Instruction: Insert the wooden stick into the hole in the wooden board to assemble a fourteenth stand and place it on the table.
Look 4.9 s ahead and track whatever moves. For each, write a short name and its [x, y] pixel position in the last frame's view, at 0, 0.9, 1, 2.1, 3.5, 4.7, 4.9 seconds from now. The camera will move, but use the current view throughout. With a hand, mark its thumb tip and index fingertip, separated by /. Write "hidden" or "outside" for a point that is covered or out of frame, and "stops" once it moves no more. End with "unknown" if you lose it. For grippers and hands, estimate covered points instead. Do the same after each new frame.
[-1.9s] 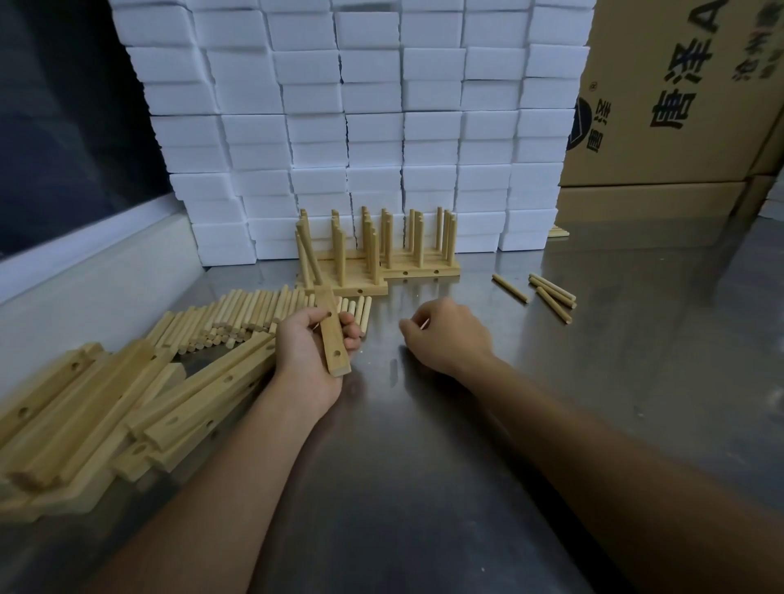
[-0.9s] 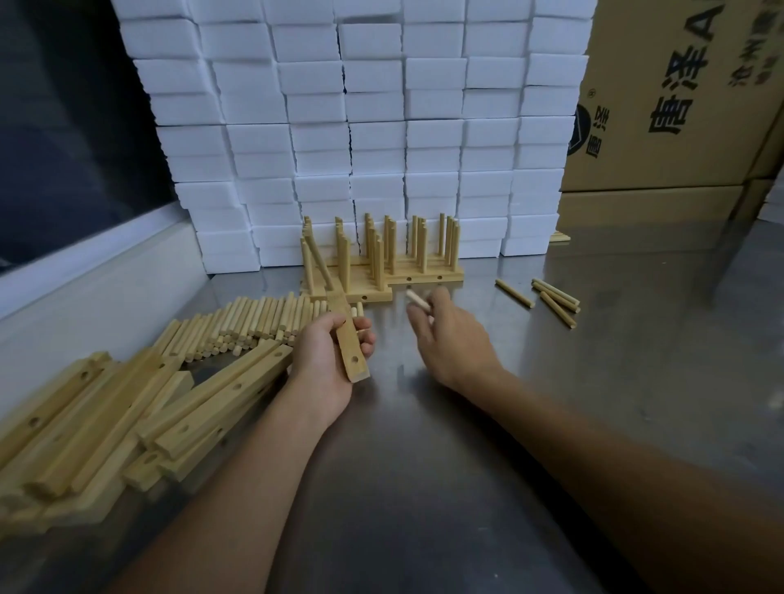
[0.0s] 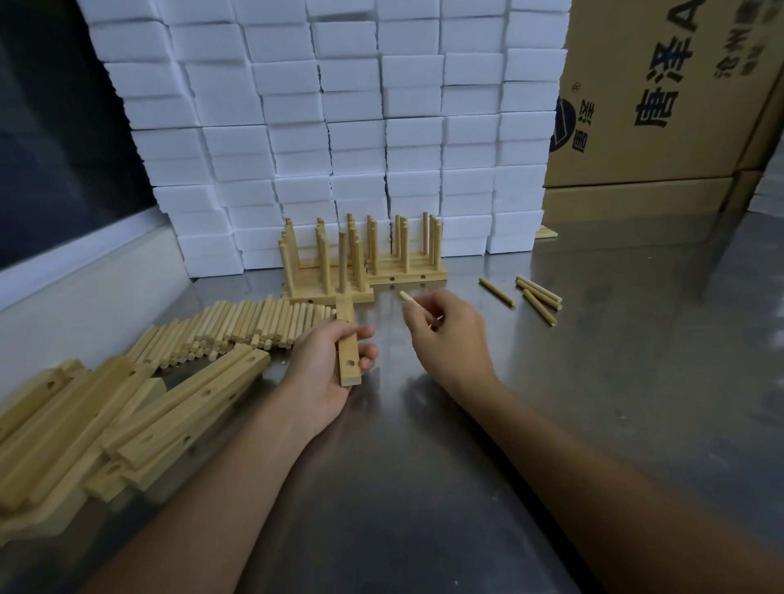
wooden board with holes and one peg fitted: [348, 343] [353, 334] [354, 335] [351, 330] [354, 337] [316, 331] [319, 332]
round wooden stick: [420, 309] [409, 302] [389, 310] [359, 308] hidden [306, 290] [308, 288]
left hand: [358, 326]/[363, 320] [368, 322]/[371, 309] [368, 324]/[376, 308] [367, 342]/[372, 319] [366, 346]/[375, 326] [297, 309]/[330, 306] [301, 308]/[332, 307]
right hand: [406, 300]/[407, 312] [404, 295]/[399, 295] [391, 310]/[378, 297] [368, 289]/[360, 291] [362, 310]/[368, 295] [334, 307]/[354, 319] [346, 312]/[354, 317]

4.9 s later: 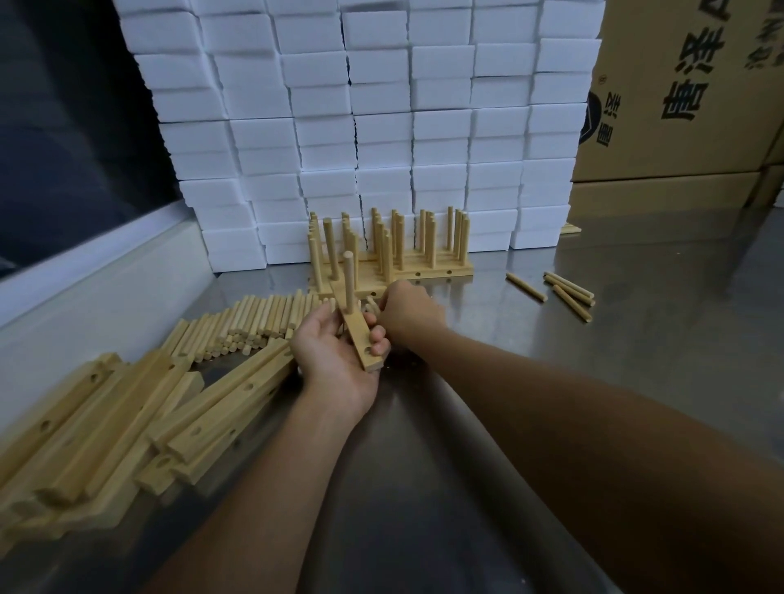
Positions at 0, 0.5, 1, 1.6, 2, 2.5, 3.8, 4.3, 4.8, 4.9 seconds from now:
wooden board with holes and one peg fitted: [355, 326] [362, 325] [373, 327] [377, 330] [377, 332] [374, 332] [374, 321] [376, 309] [371, 292] [372, 292]
round wooden stick: [349, 282] [358, 280] [373, 280] [376, 275] [377, 278] [379, 280] hidden [407, 291] [403, 285] [402, 284]
round wooden stick: [374, 306] [397, 287] [459, 295] [443, 287] [438, 298] [441, 317] hidden hidden hidden hidden
left hand: [338, 302]/[369, 301] [346, 300]/[371, 301] [362, 302]/[382, 301] [371, 307]/[390, 307] [370, 308]/[391, 310] [372, 308]/[389, 310] [376, 324]/[389, 314] [371, 311]/[386, 300] [362, 319]/[382, 317] [364, 319]/[386, 316]
right hand: [376, 307]/[383, 312] [403, 303]/[399, 287] [440, 278]/[449, 308] [442, 286]/[440, 289] [438, 306]/[430, 292] [413, 305]/[428, 323] [380, 342]/[380, 329] [371, 346]/[378, 341] [370, 333]/[380, 329] [371, 333]/[378, 326]

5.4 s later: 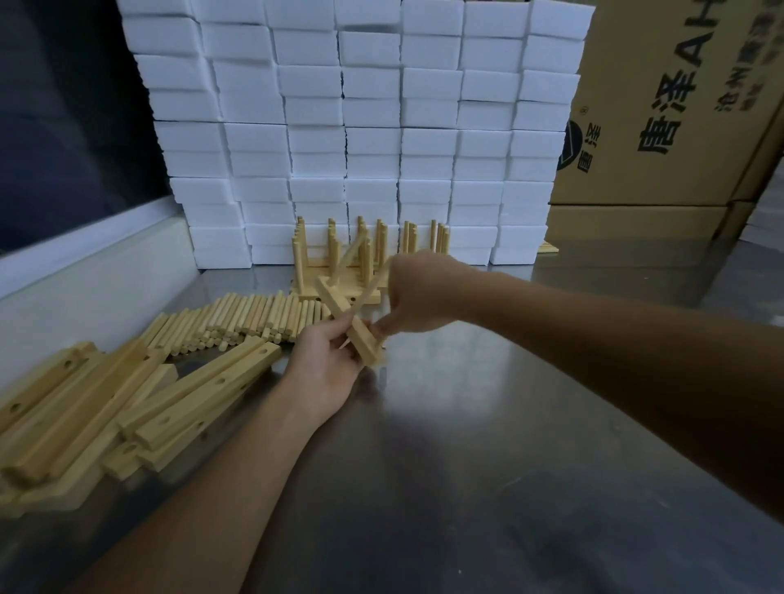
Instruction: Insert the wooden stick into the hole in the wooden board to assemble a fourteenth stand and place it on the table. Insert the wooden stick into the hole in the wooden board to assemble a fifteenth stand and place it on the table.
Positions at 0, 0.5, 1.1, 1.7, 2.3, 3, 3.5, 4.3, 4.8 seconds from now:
wooden board with holes and one peg fitted: [350, 321] [349, 314] [426, 306] [410, 288] stops
round wooden stick: [372, 284] [375, 277] [429, 272] [412, 259] stops
round wooden stick: hidden [414, 300] [461, 282] [442, 261] stops
wooden board with three holes: [208, 394] [208, 394] [208, 394] [208, 394] [208, 394] [232, 392] [273, 355] [332, 349] [337, 347]
round wooden stick: [376, 340] [376, 340] [376, 340] [376, 340] [376, 340] [376, 340] [365, 334] [411, 319] [409, 310]
left hand: [354, 314]/[370, 312] [367, 315]/[365, 307] [356, 311]/[361, 313] [358, 310]/[364, 309] [364, 312]/[369, 310] [263, 375]/[234, 335] [316, 310]/[316, 301] [352, 322]/[341, 298] [352, 315]/[355, 317]
right hand: [369, 327]/[391, 309] [373, 341]/[383, 340] [444, 312]/[453, 320] [448, 293]/[448, 295] [420, 332]/[422, 331] [428, 323]/[426, 335] [354, 361]/[358, 354] [416, 339]/[412, 327] [401, 303]/[415, 339]

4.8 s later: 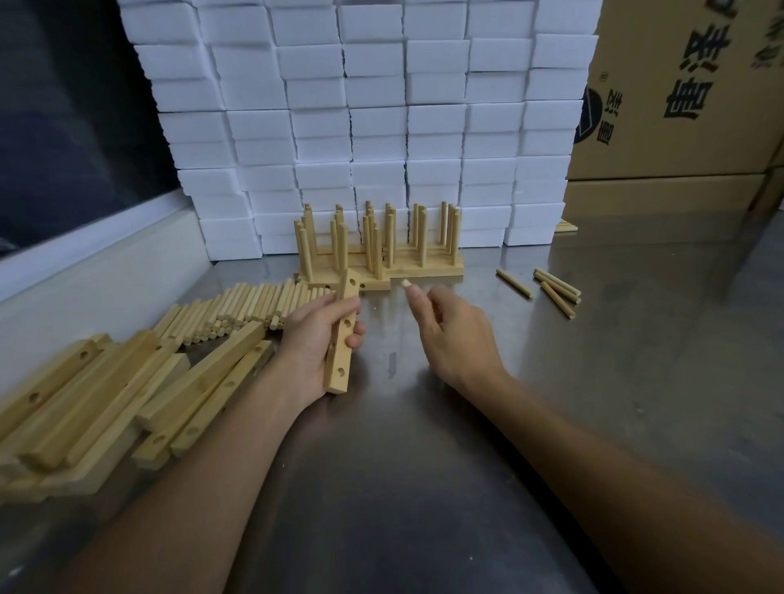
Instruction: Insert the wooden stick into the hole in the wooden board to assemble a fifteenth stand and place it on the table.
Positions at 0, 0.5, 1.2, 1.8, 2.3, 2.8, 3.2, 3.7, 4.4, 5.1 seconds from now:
wooden board with three holes: [343, 332] [358, 334] [355, 344] [360, 341] [358, 329] [365, 317] [354, 330] [317, 332] [305, 330] [313, 332]
round wooden stick: [412, 290] [421, 302] [410, 313] [410, 308] [408, 298] [419, 302] [410, 301] [315, 254] [274, 252] [296, 251]
round wooden stick: [344, 311] [344, 311] [344, 311] [344, 311] [344, 311] [344, 311] [344, 311] [344, 311] [344, 311] [353, 292]
left hand: [359, 300]/[362, 302] [382, 311]/[385, 296] [379, 333]/[391, 301] [381, 333]/[394, 302] [382, 317]/[399, 312] [379, 318]/[401, 287] [377, 311]/[388, 289] [314, 294]/[333, 297] [302, 299]/[324, 287] [310, 297]/[332, 289]
right hand: [408, 286]/[424, 323] [407, 292]/[423, 327] [406, 316]/[422, 334] [409, 320]/[419, 327] [420, 314]/[418, 305] [424, 299]/[414, 326] [413, 286]/[410, 292] [401, 332]/[400, 339] [340, 292]/[360, 290] [354, 294]/[357, 297]

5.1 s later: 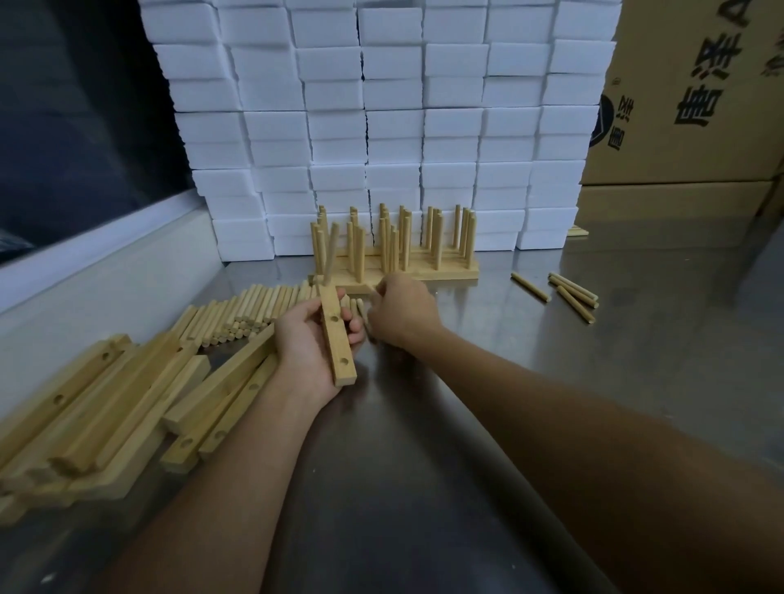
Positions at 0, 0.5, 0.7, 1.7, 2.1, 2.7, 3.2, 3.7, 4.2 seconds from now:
wooden board with three holes: [337, 334] [346, 330] [352, 328] [366, 332] [366, 331] [366, 330] [368, 330] [364, 330] [344, 328]
round wooden stick: [331, 252] [345, 249] [347, 247] [382, 257] [392, 257] [406, 268] [409, 266] [393, 259] [341, 252]
round wooden stick: [374, 294] [432, 303] [431, 286] [424, 310] [397, 321] [383, 315] [388, 315] [391, 303] [353, 283]
left hand: [331, 299]/[353, 291] [343, 294]/[365, 293] [353, 300]/[368, 295] [365, 298]/[387, 302] [364, 295]/[383, 306] [365, 299]/[385, 302] [370, 301]/[385, 308] [365, 298]/[387, 301] [336, 301]/[357, 297]
right hand: [373, 297]/[376, 299] [416, 290]/[413, 306] [428, 283]/[426, 288] [399, 298]/[422, 333] [391, 313]/[386, 337] [389, 306]/[410, 315] [390, 307]/[407, 311] [372, 304]/[377, 321] [393, 319]/[387, 323]

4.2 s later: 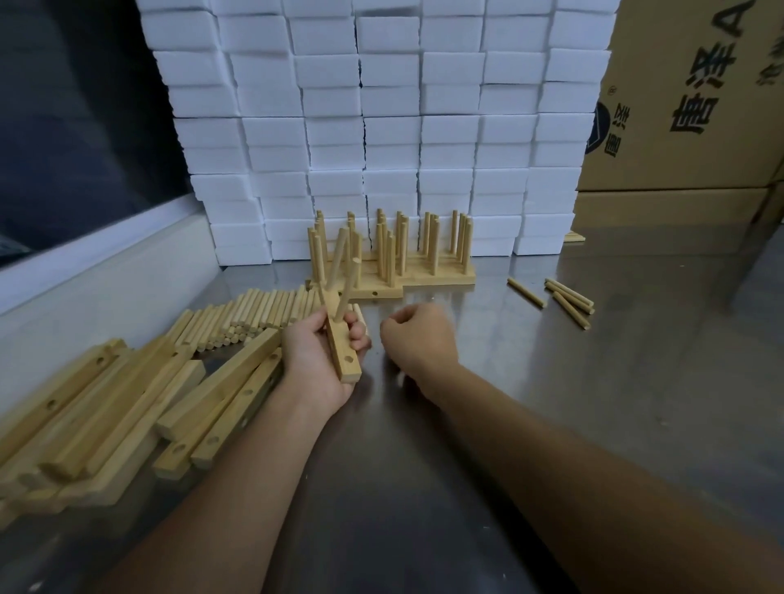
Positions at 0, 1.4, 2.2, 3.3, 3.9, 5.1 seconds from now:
wooden board with three holes: [339, 333] [345, 331] [362, 330] stops
round wooden stick: [337, 257] [333, 259] [353, 251] [362, 252] [364, 253] [374, 255]
round wooden stick: [348, 289] [342, 286] [361, 284] [368, 283] [370, 286] [376, 289]
round wooden stick: [360, 318] hidden [427, 300] [451, 308] [411, 333] [385, 325]
left hand: [332, 306]/[353, 303] [341, 308]/[361, 302] [354, 304]/[377, 308] [356, 303]/[373, 306] [355, 304]/[378, 311] [356, 305]/[391, 308]
right hand: [388, 325]/[383, 329] [485, 266]/[473, 315] [433, 310]/[435, 298] [430, 306]/[430, 301] [400, 314]/[393, 340] [370, 331]/[371, 335]

